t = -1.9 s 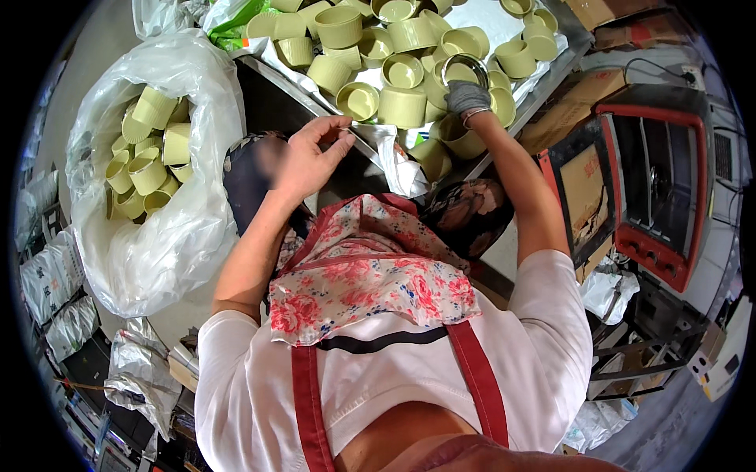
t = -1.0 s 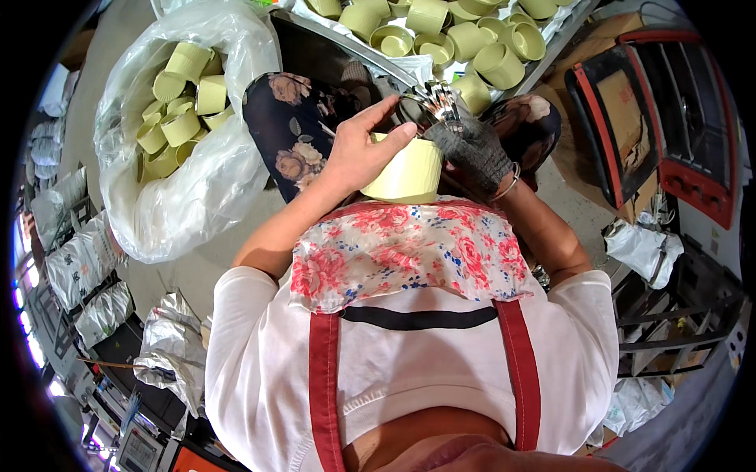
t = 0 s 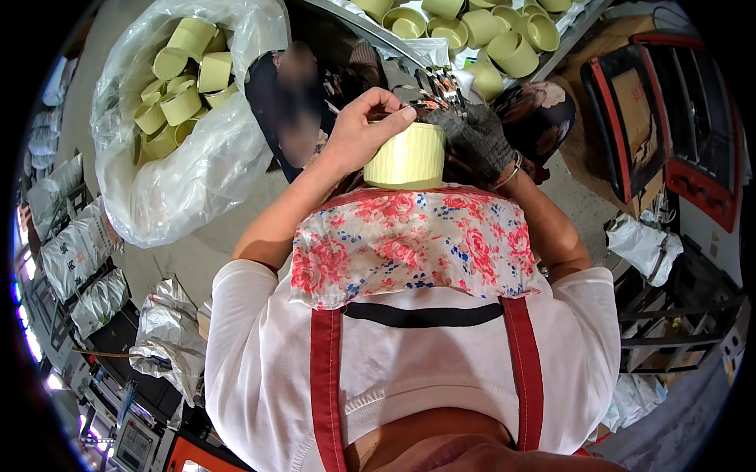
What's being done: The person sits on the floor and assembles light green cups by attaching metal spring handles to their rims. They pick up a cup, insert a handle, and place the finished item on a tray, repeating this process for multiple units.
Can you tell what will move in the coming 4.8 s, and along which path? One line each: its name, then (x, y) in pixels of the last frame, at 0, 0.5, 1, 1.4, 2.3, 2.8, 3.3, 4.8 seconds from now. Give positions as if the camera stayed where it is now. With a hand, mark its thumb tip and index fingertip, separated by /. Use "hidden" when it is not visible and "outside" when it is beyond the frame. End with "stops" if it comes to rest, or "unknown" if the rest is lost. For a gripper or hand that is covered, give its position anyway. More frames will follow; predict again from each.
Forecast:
light green ribbed cup: (405, 155) (437, 115) (434, 85) (435, 84) (428, 85) (429, 92) (425, 90) (227, 138)
bunch of shiny metal rings: (439, 90) (421, 90) hidden hidden (399, 64) (405, 54) (382, 74) (480, 9)
left hand: (411, 116)/(405, 112) (393, 104)/(389, 104) (398, 94)/(385, 104) (402, 94)/(391, 100) (379, 92)/(374, 95) (382, 107)/(379, 103) (372, 112)/(373, 114) (178, 145)/(180, 132)
right hand: (442, 140)/(427, 116) (406, 114)/(390, 89) (428, 103)/(416, 82) (416, 98)/(406, 80) (409, 92)/(403, 81) (414, 89)/(412, 83) (403, 83)/(408, 80) (491, 9)/(483, 11)

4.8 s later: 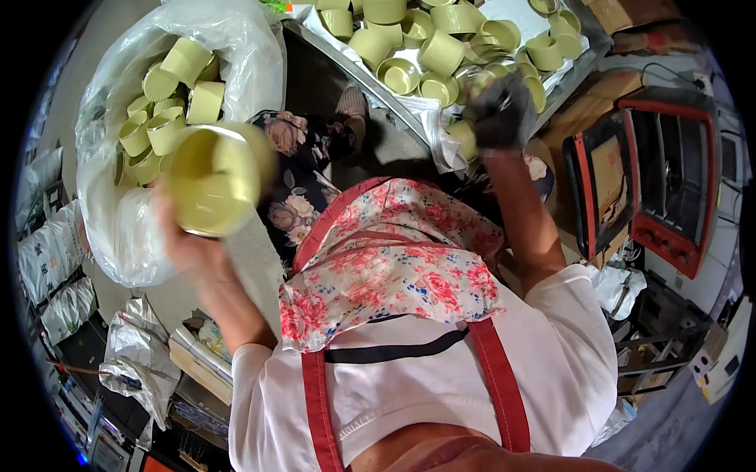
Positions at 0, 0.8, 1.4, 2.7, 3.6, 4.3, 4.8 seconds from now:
light green ribbed cup: (213, 179) (170, 135) stops
light green ribbed cup: hidden (390, 199) (375, 219) (354, 214) (138, 162) stops
light green ribbed cup: hidden hidden hidden hidden (390, 68) (375, 233) (370, 232)
bunch of shiny metal rings: (482, 83) (411, 129) (406, 164) (396, 134) (433, 36) (415, 146) (417, 152)
left hand: (173, 206)/(172, 186) (393, 182)/(379, 121) (358, 227)/(365, 212) (330, 193)/(341, 172) (265, 124)/(269, 110) (382, 211)/(372, 181) (337, 213)/(343, 208)
right hand: (493, 84)/(484, 85) (415, 173)/(412, 165) (398, 214)/(398, 200) (398, 162)/(390, 143) (411, 72)/(421, 69) (401, 198)/(391, 191) (405, 200)/(394, 189)

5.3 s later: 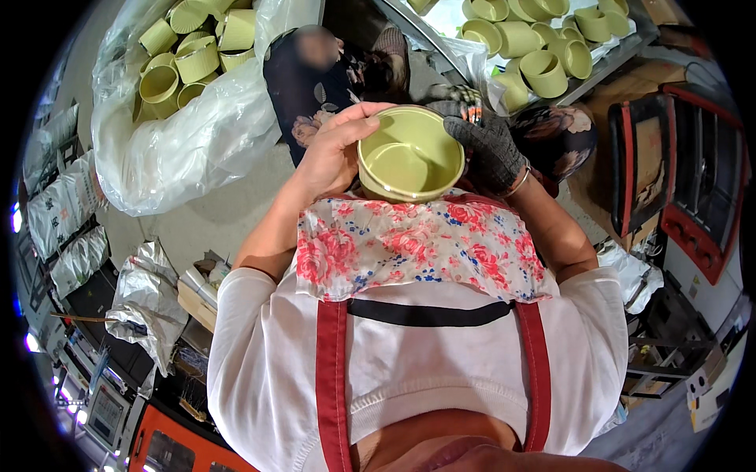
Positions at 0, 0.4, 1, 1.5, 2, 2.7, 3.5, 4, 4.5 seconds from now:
light green ribbed cup: (410, 153) (406, 175) (401, 151) (398, 150) (169, 46) hidden hidden hidden hidden
light green ribbed cup: hidden hidden hidden hidden hidden (431, 94) (410, 150) (411, 146) (387, 143)
bunch of shiny metal rings: (458, 101) (422, 104) (426, 96) (422, 96) (503, 18) (471, 27) (458, 88) (467, 99) (457, 50)
left hand: (372, 117)/(394, 112) (383, 121)/(386, 127) (383, 124)/(391, 105) (390, 114)/(389, 120) (142, 89)/(145, 79) (439, 64)/(432, 3) (379, 126)/(389, 122) (382, 106)/(403, 104) (345, 82)/(356, 73)
right hand: (442, 142)/(440, 123) (429, 128)/(415, 124) (436, 124)/(429, 120) (427, 121)/(421, 108) (503, 40)/(504, 37) (470, 61)/(470, 62) (448, 135)/(446, 118) (452, 127)/(439, 113) (447, 68)/(443, 66)

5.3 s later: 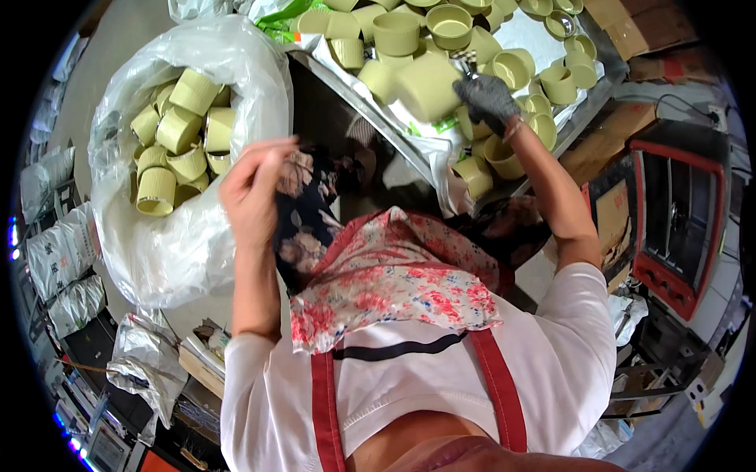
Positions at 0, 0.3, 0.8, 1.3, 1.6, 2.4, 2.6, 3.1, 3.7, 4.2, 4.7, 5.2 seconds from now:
light green ribbed cup: (428, 87) (398, 223) (388, 249) (383, 238) (387, 262) (141, 150) (146, 104) stops
light green ribbed cup: hidden hidden hidden hidden hidden (455, 88) (433, 94) (390, 247) (389, 249) (380, 243) (379, 236) (380, 248)
bunch of shiny metal rings: (464, 64) (423, 174) (406, 210) (420, 217) (416, 227) (460, 91) (479, 86) (420, 191) (410, 203) (414, 200) (428, 216) (428, 218)
left hand: (278, 158)/(284, 144) (406, 221)/(400, 171) (369, 261)/(375, 247) (355, 240)/(373, 225) (365, 245)/(376, 245) (152, 239)/(146, 228) (237, 182)/(236, 162) (409, 250)/(413, 210) (397, 264)/(393, 232) (363, 268)/(368, 254) (346, 248)/(367, 232) (351, 243)/(368, 234)
right hand: (455, 88)/(461, 94) (423, 219)/(427, 209) (410, 247)/(411, 233) (417, 247)/(413, 237) (404, 244)/(397, 244) (434, 97)/(444, 94) (439, 101)/(445, 99) (417, 233)/(406, 227) (413, 249)/(392, 236) (404, 239)/(399, 232) (404, 252)/(402, 233) (411, 257)/(398, 242)

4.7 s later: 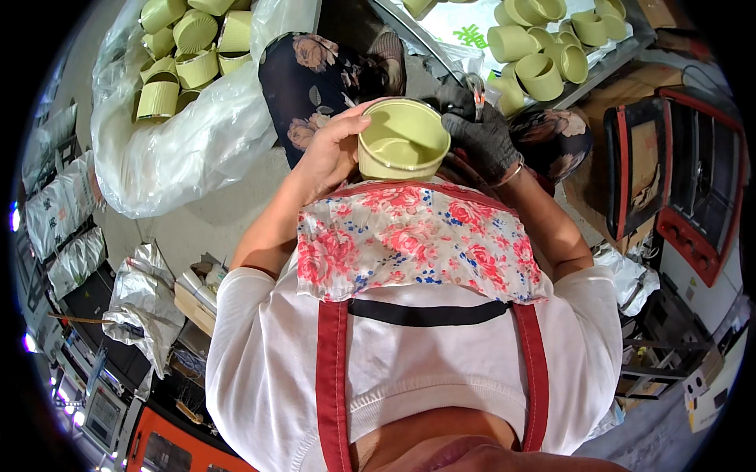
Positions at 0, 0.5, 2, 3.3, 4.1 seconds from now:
light green ribbed cup: (403, 140) (403, 153) (157, 50) stops
light green ribbed cup: hidden hidden (457, 25) (399, 146) (411, 170)
bunch of shiny metal rings: (468, 94) (470, 90) (504, 13) (504, 130) (412, 106)
left hand: (375, 114)/(398, 107) (382, 107)/(400, 105) (274, 31)/(284, 24) (379, 125)/(389, 107) (397, 115)/(395, 125)
right hand: (440, 131)/(437, 113) (450, 132)/(435, 116) (464, 29)/(469, 31) (448, 145)/(435, 133) (430, 136)/(429, 133)

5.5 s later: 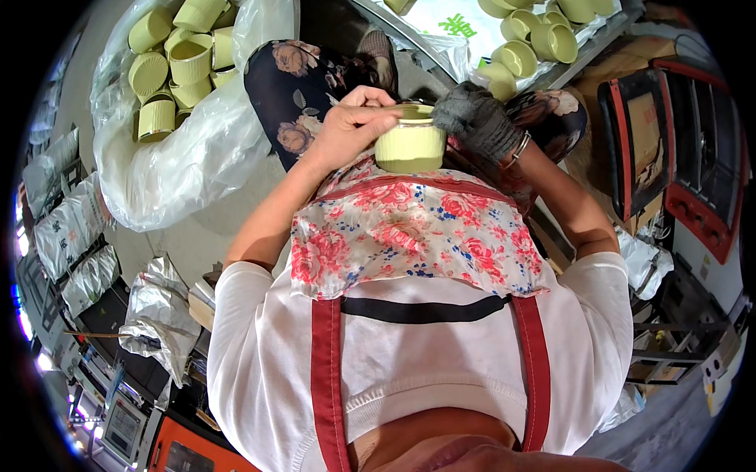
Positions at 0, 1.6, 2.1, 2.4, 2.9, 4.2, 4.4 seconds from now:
light green ribbed cup: (410, 140) (186, 70) hidden hidden hidden hidden hidden
left hand: (393, 128)/(399, 118) (153, 116)/(135, 105) outside outside outside outside/(376, 3) (367, 0)/(374, 5)
right hand: (442, 131)/(433, 119) (597, 96)/(602, 84) (612, 309)/(613, 310) (538, 274)/(536, 277) (504, 231)/(505, 227) (531, 256)/(527, 266) (529, 256)/(526, 265)

